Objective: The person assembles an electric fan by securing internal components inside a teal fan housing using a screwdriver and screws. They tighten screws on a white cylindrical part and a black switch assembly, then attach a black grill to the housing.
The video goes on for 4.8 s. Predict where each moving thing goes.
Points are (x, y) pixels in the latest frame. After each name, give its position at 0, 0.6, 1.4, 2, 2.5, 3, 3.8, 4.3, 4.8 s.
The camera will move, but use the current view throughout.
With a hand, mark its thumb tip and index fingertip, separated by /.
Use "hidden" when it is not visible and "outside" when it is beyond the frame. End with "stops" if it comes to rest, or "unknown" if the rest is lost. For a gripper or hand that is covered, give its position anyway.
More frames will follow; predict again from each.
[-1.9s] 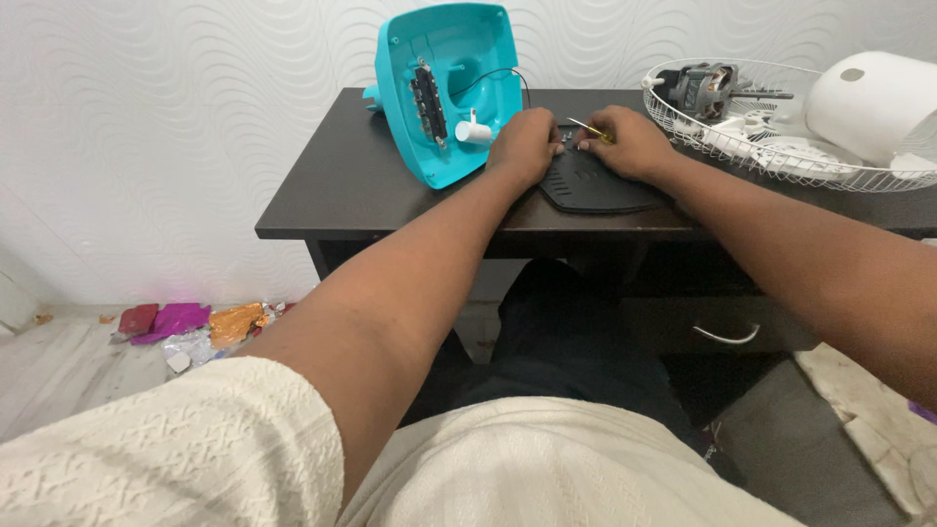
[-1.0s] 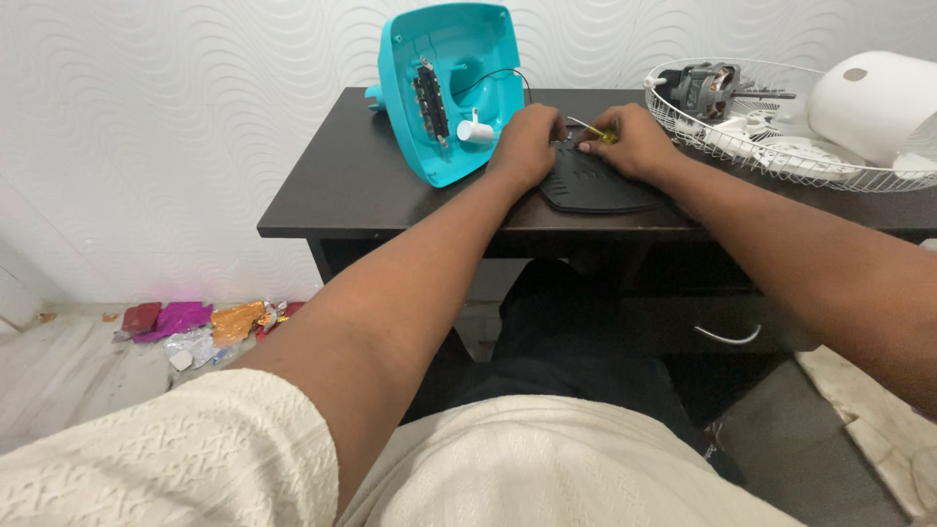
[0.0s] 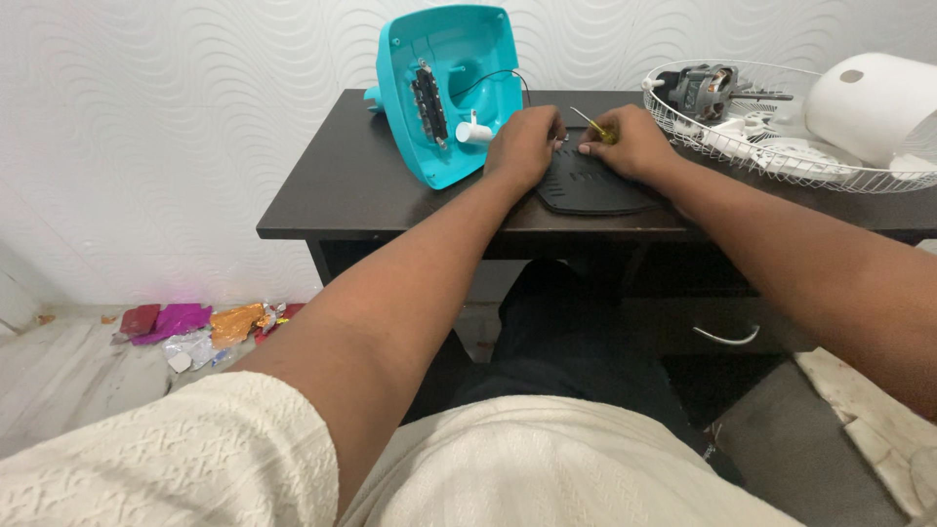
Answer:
yellow-handled screwdriver: (594, 127) (620, 94) (608, 95) (588, 82) (585, 89) (616, 81) (591, 95) (594, 87) (621, 99)
small silver screw: hidden hidden hidden hidden (563, 128) (618, 114) hidden hidden (617, 121)
small silver screw: hidden hidden hidden hidden hidden hidden hidden (590, 115) (627, 125)
left hand: (552, 134)/(556, 132) (559, 146)/(555, 137) (561, 148)/(556, 138) (565, 136)/(550, 82) (566, 137)/(554, 67) (566, 139)/(555, 73) (559, 136)/(552, 76) (555, 141)/(551, 83) (552, 141)/(553, 84)
right hand: (583, 150)/(587, 141) (604, 115)/(602, 111) (604, 119)/(609, 109) (574, 106)/(578, 110) (568, 125)/(583, 128) (622, 113)/(623, 103) (586, 126)/(584, 113) (592, 119)/(595, 106) (633, 126)/(627, 115)

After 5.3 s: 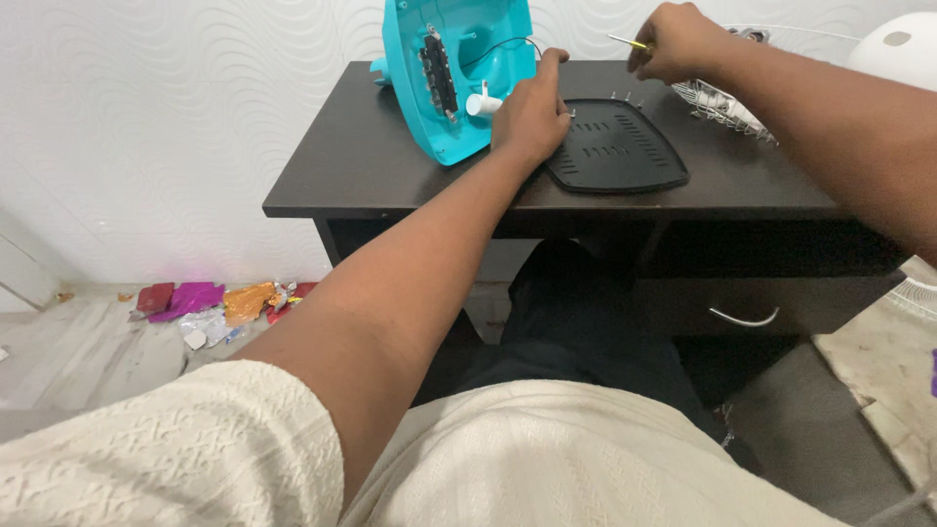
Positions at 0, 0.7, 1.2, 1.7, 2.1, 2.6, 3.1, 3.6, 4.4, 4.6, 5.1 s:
yellow-handled screwdriver: (634, 44) (587, 85) (641, 50) (633, 68) (637, 59) (673, 59) (738, 60) (691, 88) hidden hidden hidden
black vented base plate: (613, 146) (613, 146) (613, 146) (613, 146) (613, 146) (606, 143) (631, 109) (589, 41) (560, 57) (544, 60) (519, 59)
teal fan housing: (457, 67) (457, 67) (457, 67) (457, 67) (457, 67) (457, 67) (473, 69) (498, 85) (469, 90) (447, 65) (435, 54)
small silver screw: (572, 113) (575, 116) (641, 83) (636, 98) stops
left hand: (560, 116)/(563, 57) (558, 117)/(561, 58) (555, 118)/(564, 60) (556, 120)/(565, 61) (556, 119)/(564, 61) (533, 84)/(546, 25) (419, 19)/outside (428, 65)/(421, 55) (437, 100)/(429, 67) (454, 79)/(429, 51) (460, 78)/(437, 66)
right hand: (638, 80)/(631, 68) (582, 114)/(590, 100) (644, 80)/(643, 70) (644, 95)/(639, 87) (645, 85)/(637, 75) (619, 195)/(620, 147) (673, 128)/(678, 119) (685, 35)/(658, 48) outside outside outside

